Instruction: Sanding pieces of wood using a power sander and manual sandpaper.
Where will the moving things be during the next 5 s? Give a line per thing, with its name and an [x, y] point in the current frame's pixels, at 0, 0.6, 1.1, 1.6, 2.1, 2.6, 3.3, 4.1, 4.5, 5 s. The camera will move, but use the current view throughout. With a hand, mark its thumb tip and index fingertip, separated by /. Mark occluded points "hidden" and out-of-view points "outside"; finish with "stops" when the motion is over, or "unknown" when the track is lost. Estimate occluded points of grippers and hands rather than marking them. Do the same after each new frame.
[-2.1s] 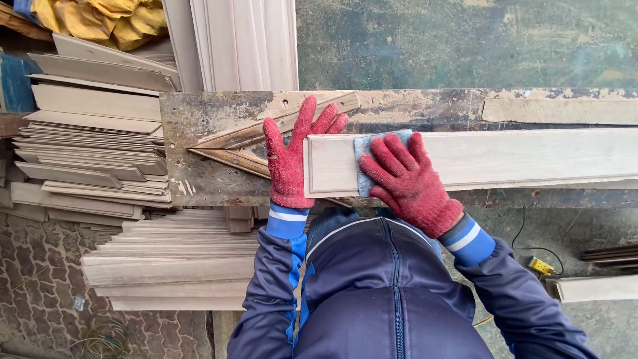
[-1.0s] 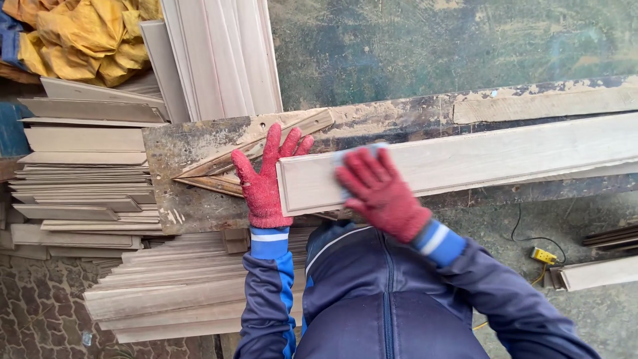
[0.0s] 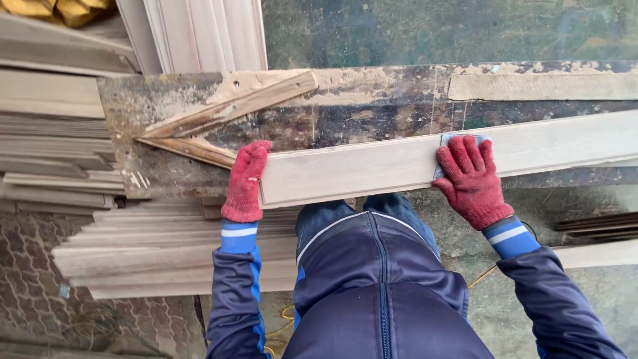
long pale wooden plank: [469, 155] [432, 160] [377, 160] [407, 150] [462, 136] [469, 145] [469, 144] [472, 145] [467, 147] [462, 147]
blue-grey sandpaper piece: [462, 156] [426, 157] [340, 156] [279, 152] [479, 140] [406, 144] [391, 143] [395, 143] [587, 141] [475, 140]
left hand: [263, 149]/[266, 138] [270, 141]/[262, 140] [240, 155]/[233, 143] [245, 152]/[239, 140] [294, 120]/[287, 100] [362, 117]/[341, 92] [362, 116]/[341, 90] [362, 118]/[342, 92] [357, 119]/[351, 89] [446, 121]/[427, 92]
right hand: [428, 183]/[439, 149] [401, 183]/[407, 152] [318, 185]/[321, 156] [262, 179]/[257, 148] [451, 169]/[456, 136] [385, 173]/[383, 139] [377, 175]/[372, 142] [385, 178]/[377, 143] [552, 167]/[561, 135] [457, 174]/[455, 142]

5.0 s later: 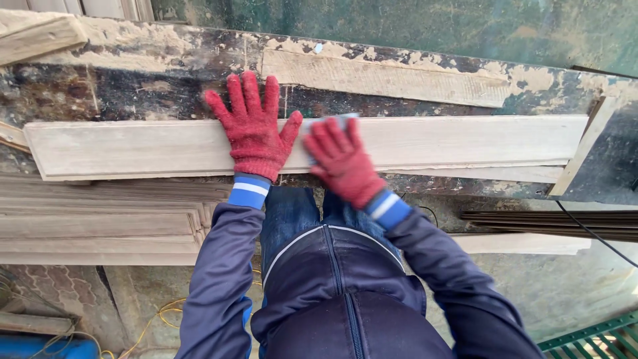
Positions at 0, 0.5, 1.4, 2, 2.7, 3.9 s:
long pale wooden plank: [314, 145] [325, 147] [319, 142] [341, 136] [355, 136] [358, 136]
blue-grey sandpaper piece: [331, 137] [423, 142] [507, 143] [468, 138] [562, 136] [547, 125]
left hand: [296, 115]/[272, 80] [297, 118]/[273, 87] [368, 108]/[354, 77] [405, 107]/[387, 73] [396, 105]/[379, 75] [388, 105]/[370, 74]
right hand: [311, 171]/[311, 137] [387, 169]/[395, 135] [472, 170]/[485, 139] [436, 162]/[447, 130] [511, 160]/[522, 131] [509, 154]/[515, 132]

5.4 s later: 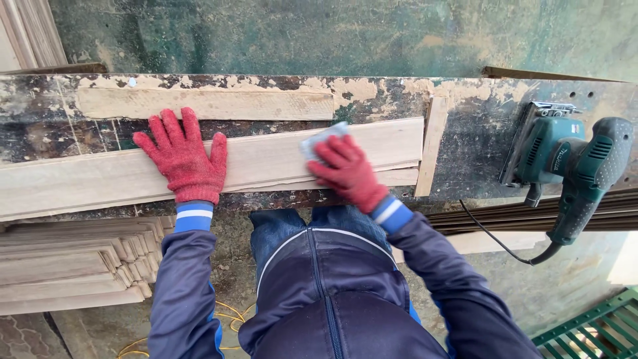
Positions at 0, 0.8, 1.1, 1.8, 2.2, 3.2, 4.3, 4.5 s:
long pale wooden plank: [169, 171] [159, 171] [137, 163] [155, 166] [99, 96] [80, 143] [131, 182] [132, 180]
blue-grey sandpaper piece: [325, 146] [381, 146] [388, 146] [372, 226] [373, 223] [396, 264] [126, 184] [128, 182]
left hand: [223, 136]/[187, 111] [223, 135]/[187, 110] [234, 162]/[199, 112] [173, 178]/[152, 169] [109, 135]/[77, 137] [35, 159]/[58, 150] [110, 211]/[124, 218] outside/[28, 254]
right hand: [316, 182]/[311, 164] [319, 163]/[330, 124] [357, 178]/[360, 140] [386, 229]/[386, 218] [393, 225]/[391, 214] [421, 266]/[423, 253] [158, 195]/[139, 174] [161, 200]/[139, 183]

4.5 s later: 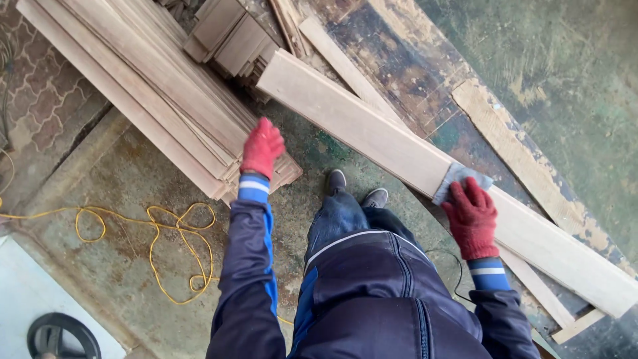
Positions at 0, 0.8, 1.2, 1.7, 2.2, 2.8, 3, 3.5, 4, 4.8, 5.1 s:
long pale wooden plank: [444, 179] [387, 144] [374, 132] [368, 130] [363, 129] [394, 148] [412, 157] [465, 168] [474, 177] stops
blue-grey sandpaper piece: [462, 185] [306, 85] [323, 98] [297, 82] [284, 73] [379, 142] [378, 142] [423, 143] [462, 168] [461, 168] [550, 222]
left hand: [266, 119]/[273, 128] [273, 68]/[269, 82] [272, 73]/[269, 87] [272, 77]/[271, 92] [253, 55]/[270, 83] [275, 89]/[271, 92] [276, 83]/[273, 82] [404, 100]/[394, 66] [404, 92]/[400, 59] [399, 93]/[400, 62] [396, 92]/[400, 60]
right hand: [441, 206]/[452, 188] [293, 126]/[290, 91] [305, 130]/[308, 97] [275, 114]/[283, 82] [260, 106]/[268, 74] [350, 160]/[365, 138] [308, 128]/[310, 103] [391, 159]/[406, 130] [423, 180]/[444, 152] [435, 191]/[445, 158] [507, 230]/[519, 208]

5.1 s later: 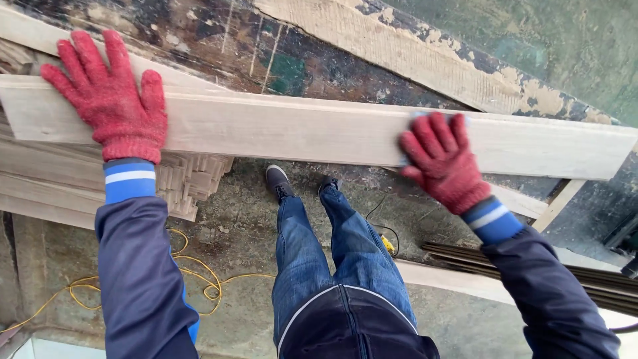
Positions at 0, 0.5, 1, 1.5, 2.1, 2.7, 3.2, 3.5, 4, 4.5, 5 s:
long pale wooden plank: [324, 132] [321, 137] [283, 132] [244, 140] [235, 142] [297, 138] [340, 131] [325, 124] [372, 118] [365, 125] [372, 116]
blue-grey sandpaper piece: [435, 135] [447, 143] [236, 122] [140, 121] [223, 135] [305, 137] [407, 131] [347, 121] [440, 111] [421, 126] [495, 123]
left hand: [157, 75]/[114, 33] [153, 75]/[111, 36] [153, 85]/[100, 41] [61, 73]/outside [47, 74]/outside [36, 71]/outside unknown
right hand: [389, 172]/[394, 134] [409, 173]/[416, 139] [223, 168]/[206, 128] [139, 160]/[96, 127] [196, 174]/[193, 135] [275, 175]/[268, 134] [373, 162]/[372, 122] [340, 163]/[329, 122] [424, 152]/[420, 112] [486, 153]/[494, 116] [472, 156]/[480, 118]

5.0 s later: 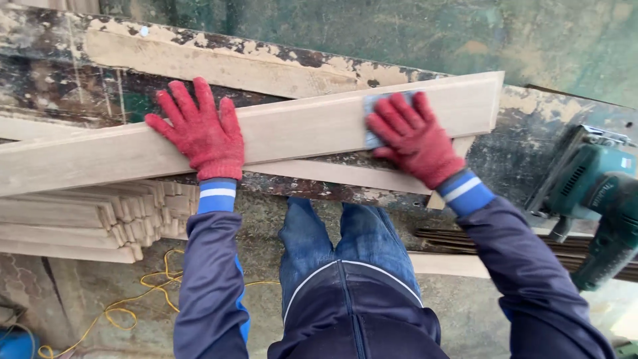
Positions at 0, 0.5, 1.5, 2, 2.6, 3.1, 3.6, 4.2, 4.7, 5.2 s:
long pale wooden plank: [244, 135] [245, 142] [229, 151] [57, 208] [9, 204] outside outside outside [7, 240] [64, 179]
blue-grey sandpaper piece: [391, 118] [365, 122] [325, 153] [33, 197] outside outside outside outside outside [171, 131]
left hand: [232, 101]/[200, 81] [222, 108]/[194, 87] outside/[30, 220] outside outside outside outside outside outside outside
right hand: [368, 156]/[366, 115] [353, 158]/[345, 121] [291, 199]/[305, 145] [22, 239]/outside outside outside outside outside outside [149, 149]/[160, 116]

